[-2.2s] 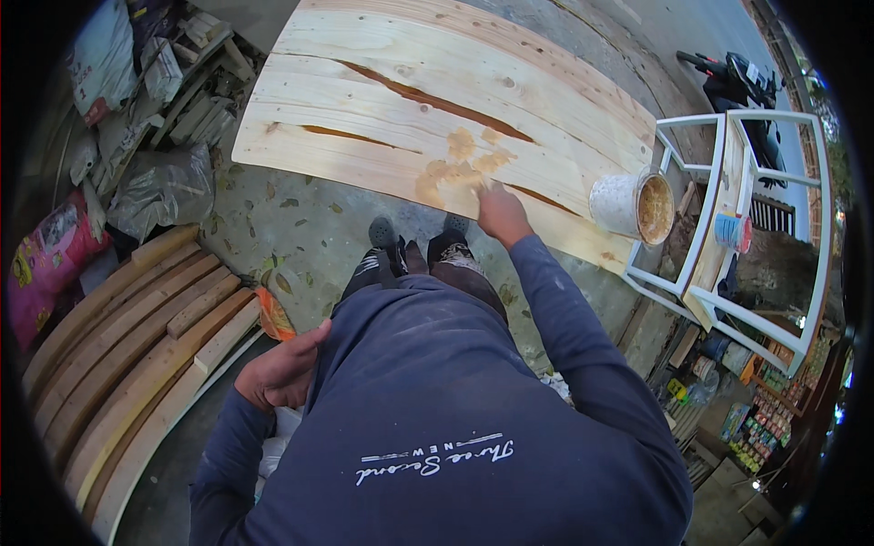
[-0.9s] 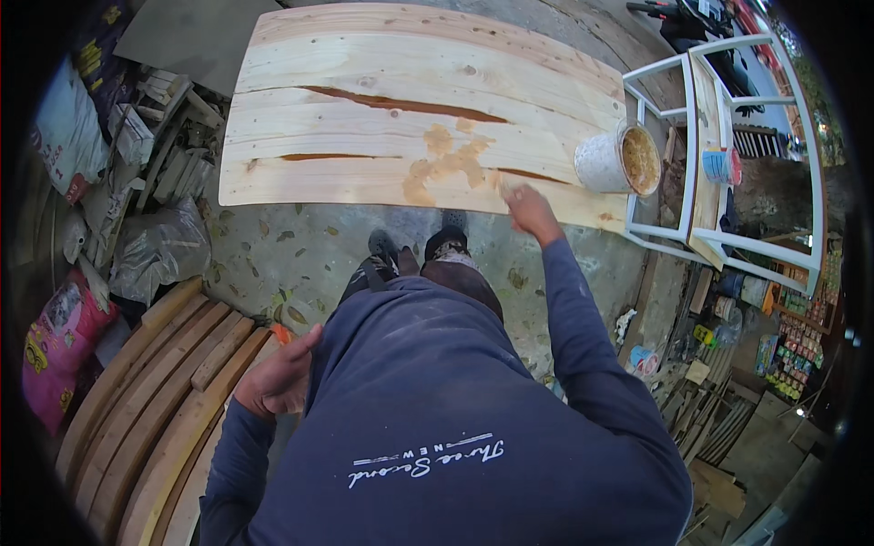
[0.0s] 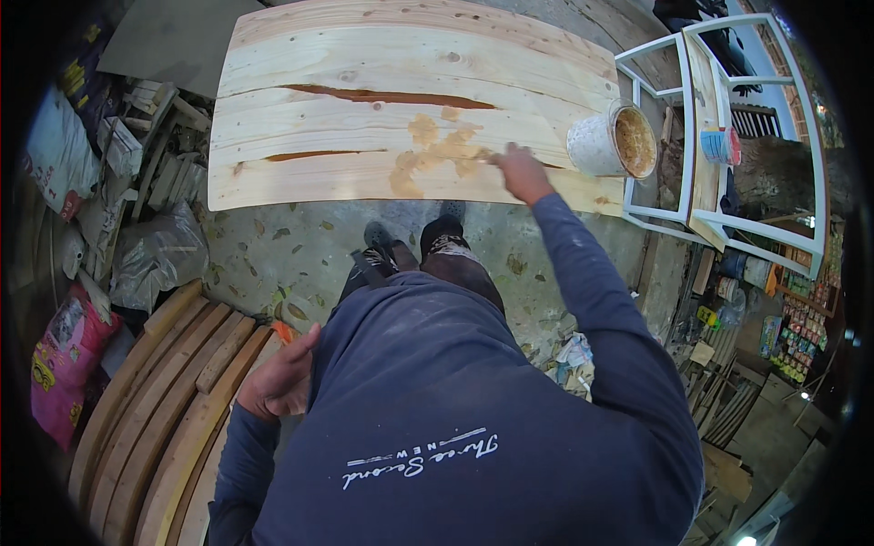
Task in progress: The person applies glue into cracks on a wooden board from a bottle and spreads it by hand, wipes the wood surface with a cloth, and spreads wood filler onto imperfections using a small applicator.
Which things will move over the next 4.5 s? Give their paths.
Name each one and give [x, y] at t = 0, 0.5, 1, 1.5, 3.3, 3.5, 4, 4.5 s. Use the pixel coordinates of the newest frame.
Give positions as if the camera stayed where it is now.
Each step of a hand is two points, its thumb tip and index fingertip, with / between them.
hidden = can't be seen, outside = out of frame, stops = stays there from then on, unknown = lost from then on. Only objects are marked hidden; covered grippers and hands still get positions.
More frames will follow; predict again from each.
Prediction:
small putty knife applicator: [489, 156] [464, 166] [461, 187] [459, 191] [547, 206] [569, 208] [582, 208] [602, 201]
left hand: [317, 325]/[353, 337] [330, 321]/[364, 335] [327, 320]/[359, 334] [320, 329]/[356, 346] [426, 298]/[453, 327] [451, 293]/[473, 322] [513, 285]/[520, 311] [536, 283]/[543, 307]
right hand: [509, 169]/[496, 163] [472, 171]/[472, 170] [472, 208]/[468, 194] [469, 214]/[467, 204] [552, 231]/[550, 218] [570, 234]/[569, 218] [588, 226]/[587, 222] [601, 221]/[599, 207]

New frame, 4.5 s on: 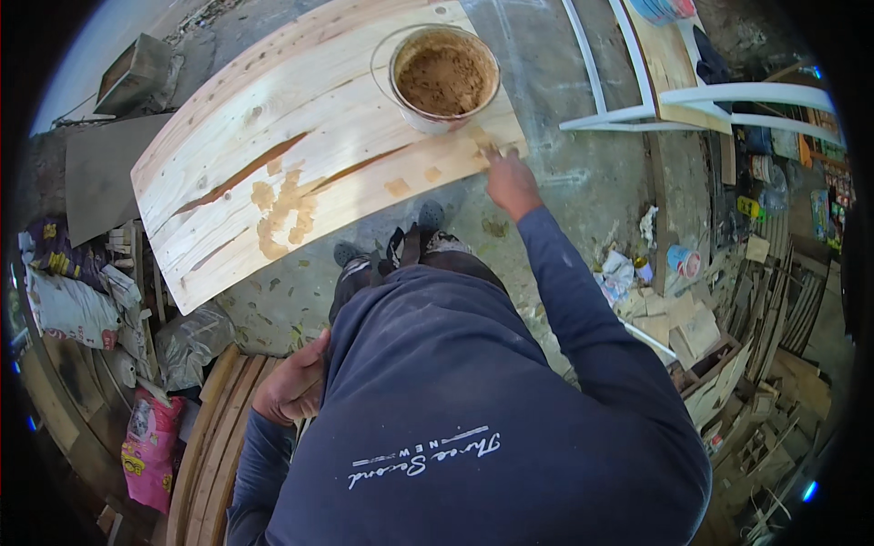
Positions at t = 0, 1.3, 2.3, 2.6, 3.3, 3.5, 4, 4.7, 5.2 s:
white bucket of wood filler: [444, 78] [444, 78] [444, 78] [444, 78] [444, 78] [444, 78] [439, 83] [266, 113] [210, 122]
small putty knife applicator: [489, 150] [506, 149] [526, 159] [525, 157] [511, 166] [508, 160] [479, 199] [431, 163] [219, 124]
left hand: [323, 334]/[362, 345] [333, 330]/[374, 350] [333, 327]/[372, 346] [334, 324]/[374, 344] [335, 285]/[324, 268] [353, 130]/[347, 135] [407, 32]/[404, 50] [258, 43]/[268, 67] [173, 112]/[188, 121]
right hand: [497, 175]/[491, 157] [522, 170]/[516, 161] [537, 179]/[533, 169] [537, 173]/[533, 164] [516, 181]/[516, 177] [513, 182]/[513, 177] [480, 217]/[485, 203] [432, 182]/[440, 174] [238, 125]/[242, 120]

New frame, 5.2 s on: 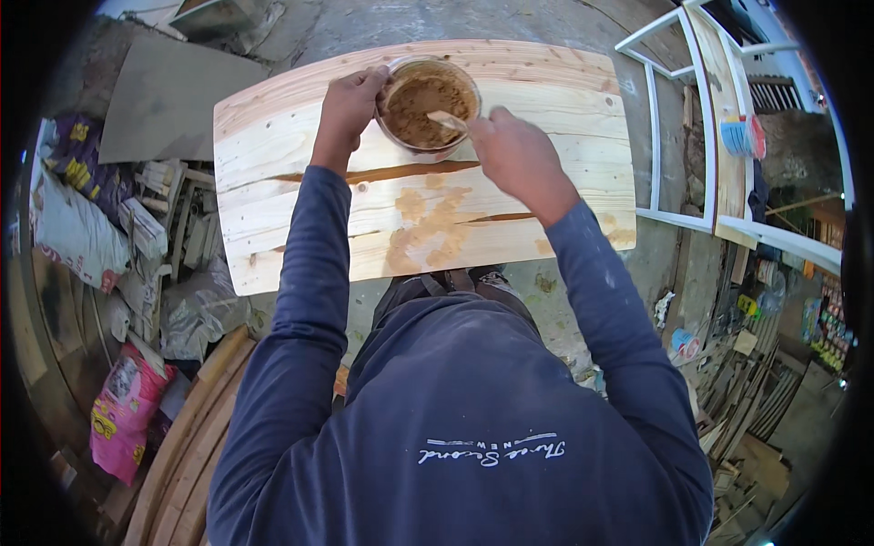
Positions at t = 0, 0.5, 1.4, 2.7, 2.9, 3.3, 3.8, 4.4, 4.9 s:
white bucket of wood filler: [427, 109] [437, 108] [443, 70] stops
small putty knife applicator: [451, 121] [421, 81] [504, 173] [559, 184] [551, 175] [562, 182] [585, 179] [591, 182] [592, 177]
left hand: [377, 68]/[385, 88] [406, 136]/[392, 134] [381, 150]/[389, 157] [407, 421]/[435, 418] [416, 417]/[443, 417] [428, 430]/[453, 419] [448, 433]/[471, 419] [473, 434]/[506, 417] [464, 430]/[490, 416]
right hand: [483, 140]/[481, 135] [437, 85]/[442, 86] [518, 199]/[515, 181] [574, 207]/[565, 197] [567, 203]/[560, 194] [574, 194]/[568, 186] [594, 198]/[586, 188] [602, 202]/[596, 196] [605, 189]/[604, 187]

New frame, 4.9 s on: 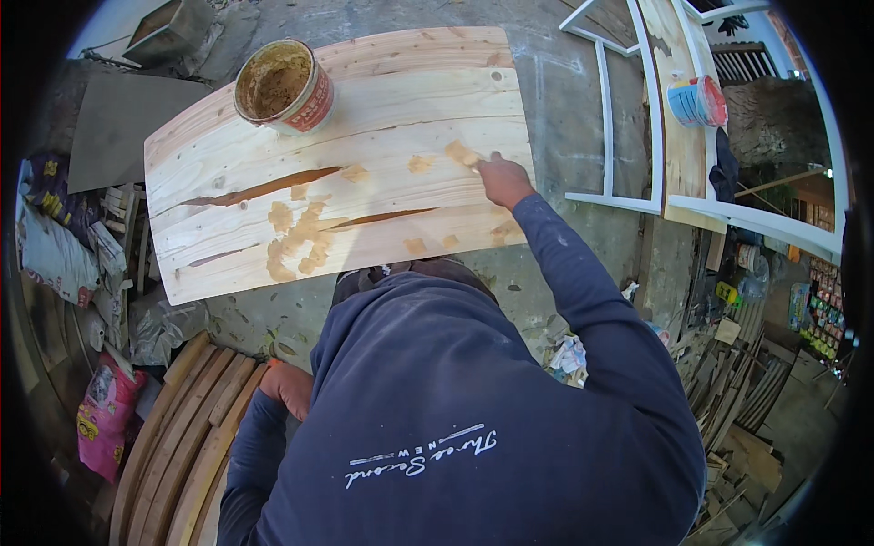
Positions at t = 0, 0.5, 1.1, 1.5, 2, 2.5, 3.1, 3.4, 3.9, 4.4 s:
small putty knife applicator: [472, 162] [486, 140] [511, 159] [505, 148] [519, 137] [522, 131] [522, 138] [510, 127] [509, 119] [537, 166]
left hand: [314, 432]/[346, 422] [313, 434]/[343, 425] [308, 427]/[337, 419] [304, 425]/[333, 418] [303, 431]/[332, 424] [304, 436]/[331, 428] [301, 432]/[328, 426] [299, 430]/[325, 424] [298, 432]/[324, 425] [291, 428]/[317, 423]
right hand: [489, 173]/[490, 171] [501, 157]/[498, 152] [524, 178]/[521, 174] [518, 167]/[514, 163] [530, 155]/[527, 152] [539, 143]/[536, 142] [533, 145]/[531, 142] [513, 149]/[513, 142] [532, 133]/[528, 131] [545, 164]/[550, 171]

